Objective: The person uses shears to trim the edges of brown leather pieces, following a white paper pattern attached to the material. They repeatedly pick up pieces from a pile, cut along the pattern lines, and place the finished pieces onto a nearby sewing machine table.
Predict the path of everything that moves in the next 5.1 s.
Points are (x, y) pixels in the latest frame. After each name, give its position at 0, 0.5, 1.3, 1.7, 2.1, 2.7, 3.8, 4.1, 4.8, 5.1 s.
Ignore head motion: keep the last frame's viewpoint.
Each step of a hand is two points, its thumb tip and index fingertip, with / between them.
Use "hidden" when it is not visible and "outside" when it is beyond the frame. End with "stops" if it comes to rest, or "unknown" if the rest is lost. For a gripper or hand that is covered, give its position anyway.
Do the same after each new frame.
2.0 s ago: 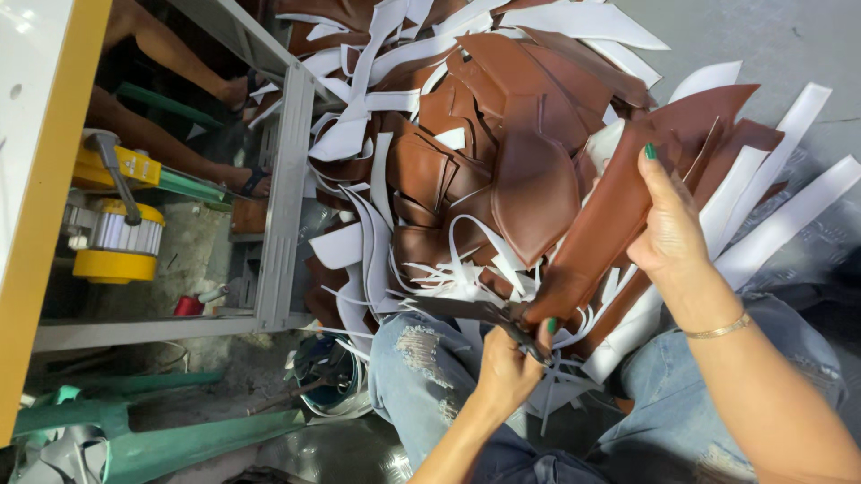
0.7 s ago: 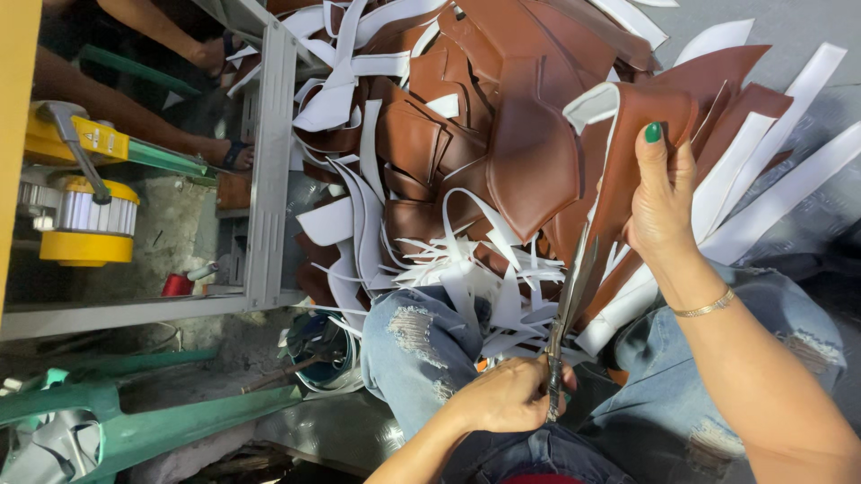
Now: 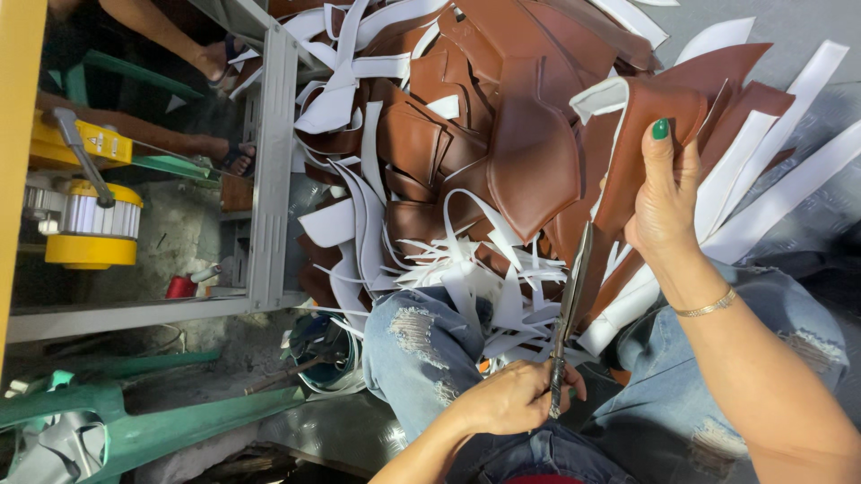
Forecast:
large metal shears: (566, 319) (563, 305) (572, 291) (548, 279) (497, 218) (520, 283) (572, 303) (575, 296) (574, 290) (571, 289)
long brown leather piece with white backing: (635, 159) (621, 157) (614, 158) (604, 167) (582, 189) (628, 167) (630, 162) (626, 162) stops
left hand: (554, 398)/(574, 396) (557, 399)/(568, 385) (570, 384)/(588, 374) (569, 355)/(578, 348) (553, 264)/(538, 258) (548, 334)/(547, 323) (565, 379)/(574, 364) (577, 376)/(578, 358) (572, 371)/(583, 366) (569, 370)/(582, 362)
right hand: (660, 125)/(648, 115) (639, 142)/(636, 116) (628, 155)/(624, 130) (621, 157)/(614, 133) (589, 188)/(567, 146) (650, 123)/(635, 103) (644, 133)/(630, 110) (640, 136)/(624, 115) (641, 139)/(630, 116) (635, 143)/(629, 115)

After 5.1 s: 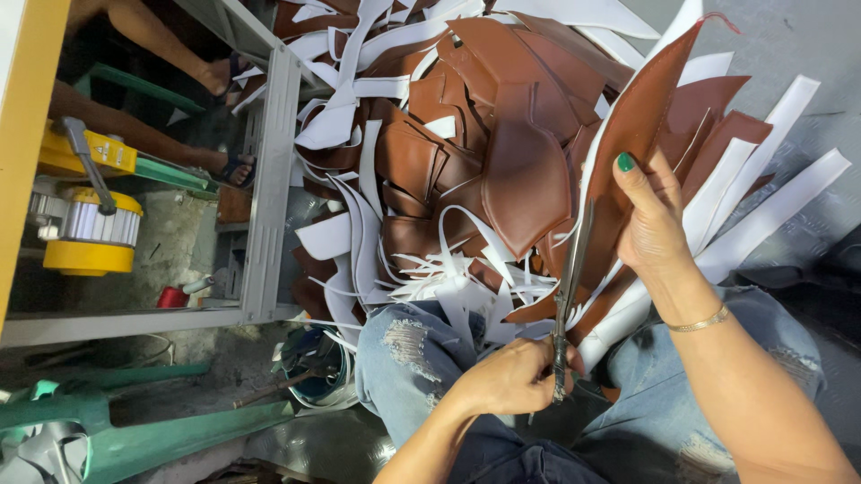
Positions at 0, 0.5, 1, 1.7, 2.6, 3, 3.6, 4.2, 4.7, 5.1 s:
large metal shears: (564, 301) (563, 289) (565, 288) (563, 292) (546, 279) (545, 279) (532, 279) (522, 297) (535, 294) (531, 298)
long brown leather piece with white backing: (612, 181) (599, 190) (593, 194) (590, 194) (564, 198) (562, 198) (552, 209) (565, 228) (557, 246) (562, 246)
left hand: (563, 380)/(575, 372) (563, 362)/(573, 354) (569, 375)/(581, 369) (579, 374)/(578, 381) (554, 374)/(580, 372) (557, 369)/(580, 366) (531, 362)/(571, 366) (539, 389)/(562, 383) (532, 386)/(566, 392) (538, 397)/(560, 398)
right hand: (622, 162)/(616, 135) (605, 177)/(598, 155) (600, 179)/(591, 157) (596, 181)/(586, 158) (567, 214)/(550, 194) (564, 216)/(552, 191) (555, 229)/(538, 212) (568, 213)/(549, 199) (557, 243)/(541, 242) (560, 248)/(542, 246)

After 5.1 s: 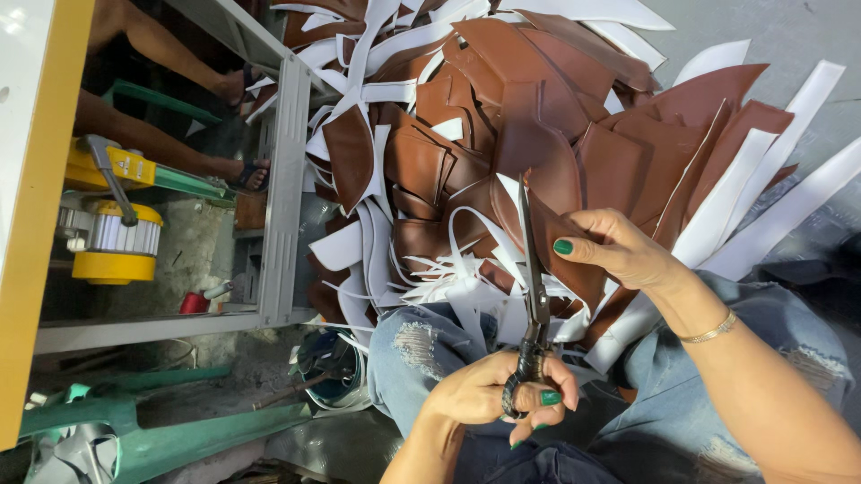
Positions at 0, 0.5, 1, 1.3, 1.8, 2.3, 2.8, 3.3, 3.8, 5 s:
large metal shears: (535, 302) (516, 293) (438, 215) (441, 194) (435, 290) (539, 343) (526, 296) (528, 274) (527, 274) (496, 341)
long brown leather piece with white backing: (568, 249) (568, 265) (551, 265) (537, 250) (610, 180) (597, 192) (583, 215) (564, 231) (565, 231) (598, 194)
left hand: (542, 404)/(565, 404) (524, 378)/(551, 382) (497, 222)/(509, 235) (515, 201)/(525, 210) (478, 344)/(499, 332) (565, 453)/(590, 429) (573, 372)/(573, 357) (576, 349)/(579, 331) (573, 348)/(582, 330) (515, 431)/(527, 425)
right hand: (566, 251)/(548, 248) (560, 273)/(548, 268) (552, 251)/(550, 244) (577, 208)/(532, 253) (601, 199)/(596, 171) (594, 207)/(588, 175) (576, 225)/(583, 202) (562, 234)/(556, 235) (562, 233)/(557, 234) (603, 207)/(598, 180)

